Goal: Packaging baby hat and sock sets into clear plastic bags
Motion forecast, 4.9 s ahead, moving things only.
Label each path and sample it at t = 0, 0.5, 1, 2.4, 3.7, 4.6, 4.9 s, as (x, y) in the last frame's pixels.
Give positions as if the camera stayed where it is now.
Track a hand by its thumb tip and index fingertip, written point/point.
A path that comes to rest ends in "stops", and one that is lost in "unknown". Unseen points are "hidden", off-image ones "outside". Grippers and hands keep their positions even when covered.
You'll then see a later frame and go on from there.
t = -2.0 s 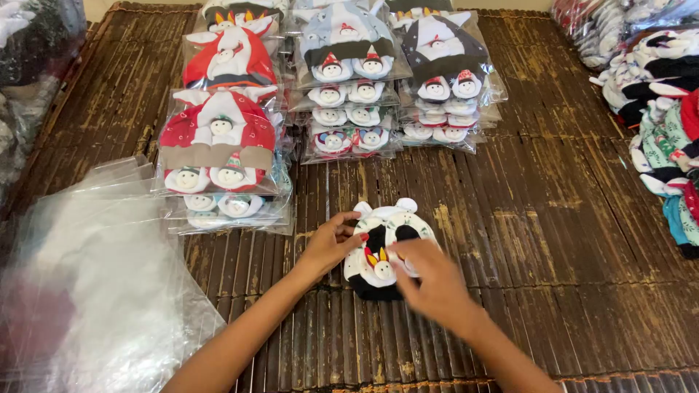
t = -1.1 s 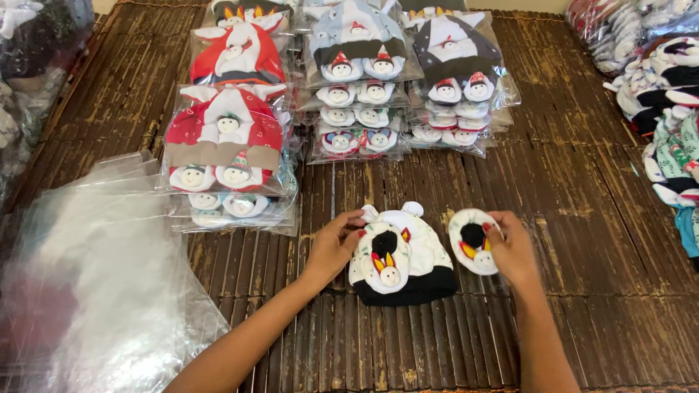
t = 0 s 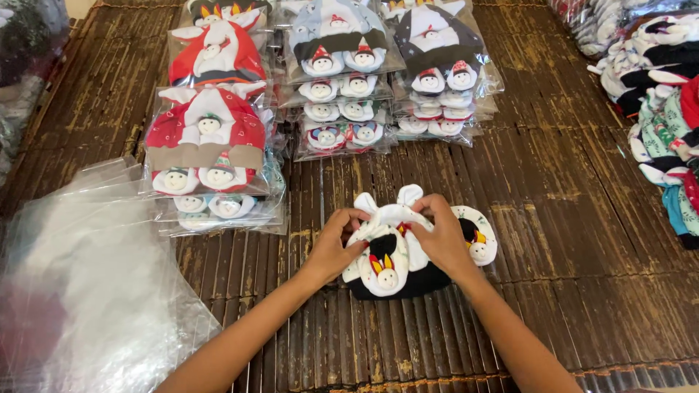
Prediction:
white baby hat with ears and black brim: (395, 245) (392, 242) (391, 247) (395, 238) (396, 231) stops
white baby bootie with bunny face: (383, 260) (381, 252) (383, 249) (383, 256) (422, 221) (391, 270) (378, 277)
left hand: (367, 242)/(367, 219) (352, 226)/(358, 202) (353, 233)/(357, 203) (366, 223)/(363, 206) (385, 281)/(384, 257) (379, 246)/(381, 240) (378, 252)/(378, 247)
right hand: (411, 226)/(414, 211) (421, 275)/(400, 255) (410, 272)/(400, 257) (416, 211)/(410, 202) (440, 223)/(429, 213) (396, 279)/(390, 253) (372, 290)/(377, 261)

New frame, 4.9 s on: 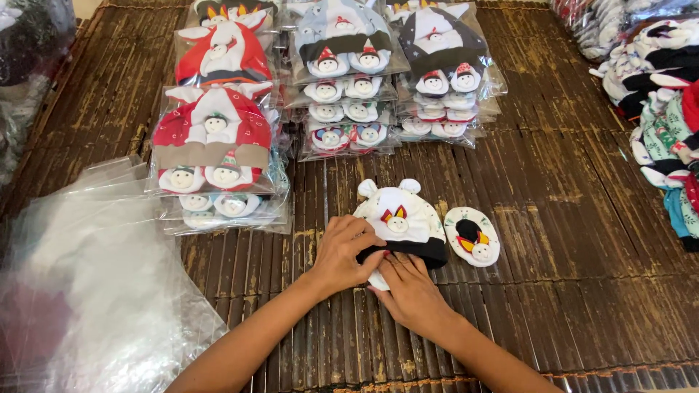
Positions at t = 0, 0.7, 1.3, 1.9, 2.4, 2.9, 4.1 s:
right hand: (374, 290)/(378, 260) (386, 292)/(389, 268) (385, 287)/(394, 271) (391, 275)/(399, 259) (388, 275)/(392, 267) (383, 273)/(387, 270) (405, 255)/(405, 256)

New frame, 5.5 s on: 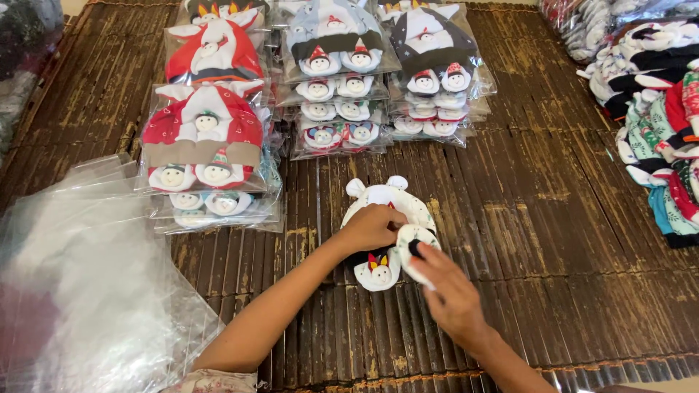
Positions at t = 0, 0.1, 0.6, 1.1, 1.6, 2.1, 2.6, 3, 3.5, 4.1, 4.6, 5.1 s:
white baby bootie with bunny face: (418, 253) (412, 261) (410, 269) (416, 270) (419, 271) (418, 272) (412, 271) (412, 274) (409, 273) hidden hidden (417, 270)
left hand: (395, 236)/(406, 235) (403, 236)/(406, 234) (414, 250)/(412, 248) (398, 260)/(410, 245) (401, 263)/(410, 249) (394, 258)/(404, 256) (381, 265)/(389, 252) (380, 264)/(390, 258) (364, 266)/(374, 253) (357, 259)/(368, 256) (366, 262)/(364, 259) (377, 257)/(375, 252)
right hand: (428, 281)/(415, 262) (418, 290)/(402, 269) (412, 276)/(413, 259) (432, 284)/(427, 267) (428, 267)/(433, 260) (432, 264)/(429, 261) (415, 274)/(415, 264) (414, 270)/(416, 269) (412, 265)/(416, 264) (388, 268)/(389, 267) (389, 263)/(391, 262) (439, 242)/(436, 235)

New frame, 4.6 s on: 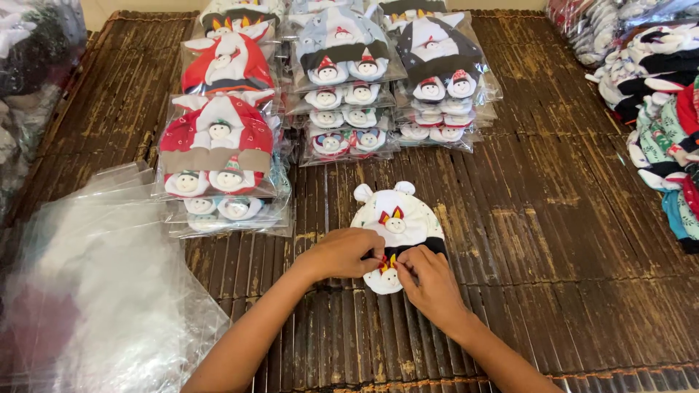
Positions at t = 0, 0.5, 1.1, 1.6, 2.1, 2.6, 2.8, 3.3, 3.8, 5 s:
white baby bootie with bunny face: (383, 276) (386, 276) (374, 281) (371, 282) stops
white baby bootie with bunny face: hidden (426, 272) (416, 289) (412, 290) stops
clear plastic bag: hidden hidden hidden hidden hidden (138, 302) (139, 297) (46, 292) (334, 247) (374, 192)
left hand: (374, 264)/(373, 261) (385, 259)/(383, 255) (376, 260)/(373, 260) (368, 260)/(368, 259) (265, 284)/(266, 275) (158, 308)/(159, 309) (149, 300)/(153, 293) (27, 293)/(5, 281) (357, 216)/(367, 206) (370, 219)/(367, 219)
right hand: (398, 265)/(400, 264) (448, 244)/(445, 238) (434, 271)/(437, 254) (417, 272)/(411, 253) (413, 276)/(406, 256) (414, 275)/(406, 255) (415, 275)/(407, 254) (411, 275)/(406, 250) (380, 278)/(370, 228) (423, 238)/(438, 241)

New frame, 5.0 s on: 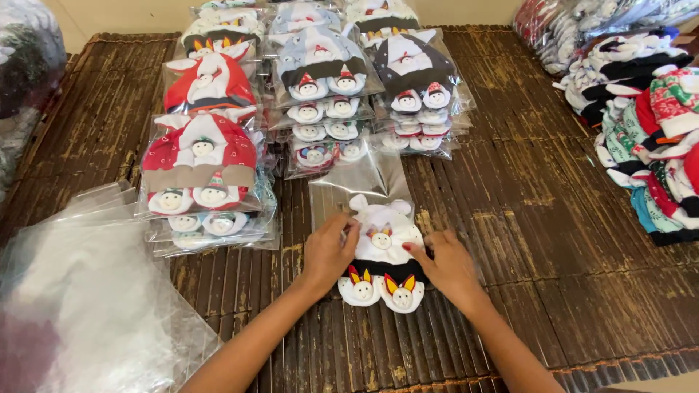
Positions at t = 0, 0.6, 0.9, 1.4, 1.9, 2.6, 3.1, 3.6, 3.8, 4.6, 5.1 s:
white baby hat with ears and black brim: (381, 242) (382, 240) (381, 237) (412, 294) (393, 282) (391, 283) (391, 281) (395, 277) (394, 277) (388, 245) (386, 244)
white baby bootie with bunny face: (359, 289) (364, 288) (364, 288) (406, 351) (398, 339) (391, 338) (392, 339) (392, 335) (392, 335) (398, 297) (398, 291)
white baby bootie with bunny face: (402, 295) (406, 292) (406, 289) (447, 340) (436, 327) (428, 331) (430, 333) (429, 322) (430, 319) (430, 275) (429, 264)
clear plastic bag: (362, 201) (360, 196) (360, 193) (359, 192) (366, 219) (349, 209) (356, 213) (360, 226) stops
left hand: (358, 227)/(356, 227) (371, 242)/(361, 233) (367, 240)/(363, 231) (364, 231)/(381, 211) (382, 265)/(390, 246) (385, 223)/(393, 219) (400, 249)/(405, 228) (389, 269)/(395, 242) (385, 269)/(395, 242) (388, 271)/(391, 237) (385, 269)/(398, 238)
right hand: (411, 244)/(427, 247) (392, 250)/(397, 239) (377, 251)/(391, 229) (434, 303)/(431, 266) (407, 282)/(423, 241) (377, 292)/(369, 260) (373, 285)/(373, 273) (430, 297)/(441, 287) (427, 293)/(431, 276) (446, 264)/(426, 259) (417, 271)/(410, 262)

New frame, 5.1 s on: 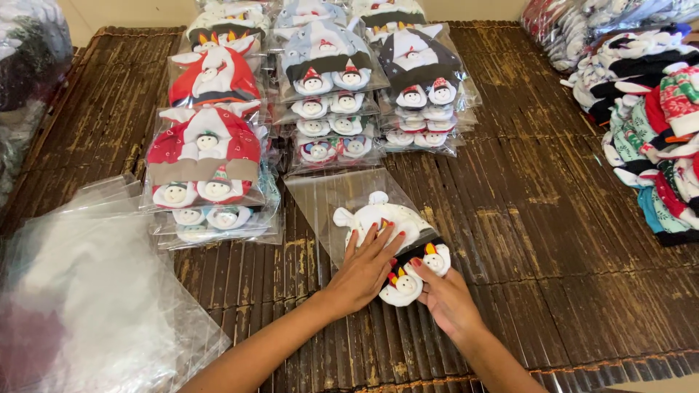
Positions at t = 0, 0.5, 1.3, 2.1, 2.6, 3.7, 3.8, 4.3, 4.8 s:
white baby hat with ears and black brim: (390, 240) (396, 232) (385, 235) (387, 236) (387, 239) (385, 236) (385, 236) (382, 237) (375, 226)
white baby bootie with bunny face: (401, 287) (410, 286) (410, 289) hidden hidden hidden hidden hidden (380, 277)
clear plastic bag: (364, 222) (375, 214) (371, 224) (379, 223) (381, 223) (380, 226) (381, 225) (376, 228) (371, 222)
left hand: (388, 265)/(402, 235) (399, 278)/(407, 246) (407, 284)/(416, 240) (421, 293)/(427, 253) (423, 303)/(437, 270) (388, 291)/(407, 259) (389, 291)/(411, 260) (394, 305)/(410, 277) (347, 295)/(385, 259)
right hand: (420, 268)/(413, 259) (428, 270)/(426, 255) (417, 272)/(411, 256) (427, 273)/(421, 261) (425, 275)/(415, 267) (379, 320)/(392, 286) (385, 307)/(395, 294) (372, 306)/(376, 260) (372, 291)/(385, 244)

